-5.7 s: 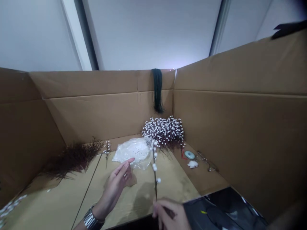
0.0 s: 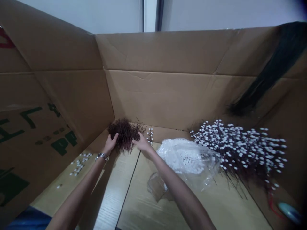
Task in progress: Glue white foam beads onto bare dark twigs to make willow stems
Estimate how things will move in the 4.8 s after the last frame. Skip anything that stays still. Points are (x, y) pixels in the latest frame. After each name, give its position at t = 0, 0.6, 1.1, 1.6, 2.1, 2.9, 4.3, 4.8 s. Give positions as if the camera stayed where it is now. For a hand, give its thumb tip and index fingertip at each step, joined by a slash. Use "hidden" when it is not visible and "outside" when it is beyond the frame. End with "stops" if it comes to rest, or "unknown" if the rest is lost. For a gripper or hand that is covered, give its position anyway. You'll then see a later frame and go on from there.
dark twig with white beads: (151, 137) (151, 137) (151, 137) (151, 137) (144, 132) (152, 133) stops
left hand: (119, 135)/(117, 132) (103, 137)/(103, 133) (75, 185)/(65, 171) (93, 154)/(92, 149) (88, 163)/(90, 155) (91, 156)/(88, 156) (87, 162)/(87, 157) (85, 166)/(85, 160)
right hand: (133, 141)/(136, 134) (132, 138)/(134, 132) (124, 146)/(127, 140) (124, 135)/(126, 130) (144, 135)/(146, 132) (152, 144)/(150, 139) unknown

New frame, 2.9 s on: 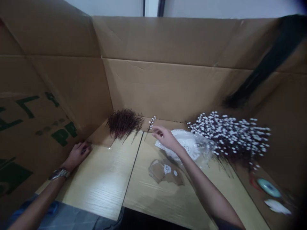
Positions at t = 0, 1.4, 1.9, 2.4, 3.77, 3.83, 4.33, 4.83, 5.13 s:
left hand: (92, 147)/(89, 147) (89, 153)/(89, 148) (87, 157)/(87, 150) (81, 153)/(79, 152) (91, 144)/(90, 140) (91, 145)/(90, 141) (85, 144)/(85, 143) (87, 143)/(89, 143) (148, 174)/(146, 160)

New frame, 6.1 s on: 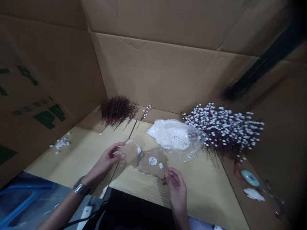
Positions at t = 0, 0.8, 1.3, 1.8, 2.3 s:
large cardboard scrap with glue spots: (154, 163) (120, 147) (124, 147) stops
small cardboard scrap: (130, 151) (89, 150) stops
handful of loose white foam beads: (61, 144) (64, 143) (65, 143) (115, 142) (120, 149)
left hand: (123, 155)/(124, 145) (75, 144)/(71, 136) (73, 144)/(70, 143) (118, 141)/(117, 140) (126, 142)/(125, 142)
right hand: (166, 173)/(167, 171) (131, 151)/(130, 147) (137, 158)/(136, 157) (141, 161)/(138, 162) (140, 163)/(135, 164)

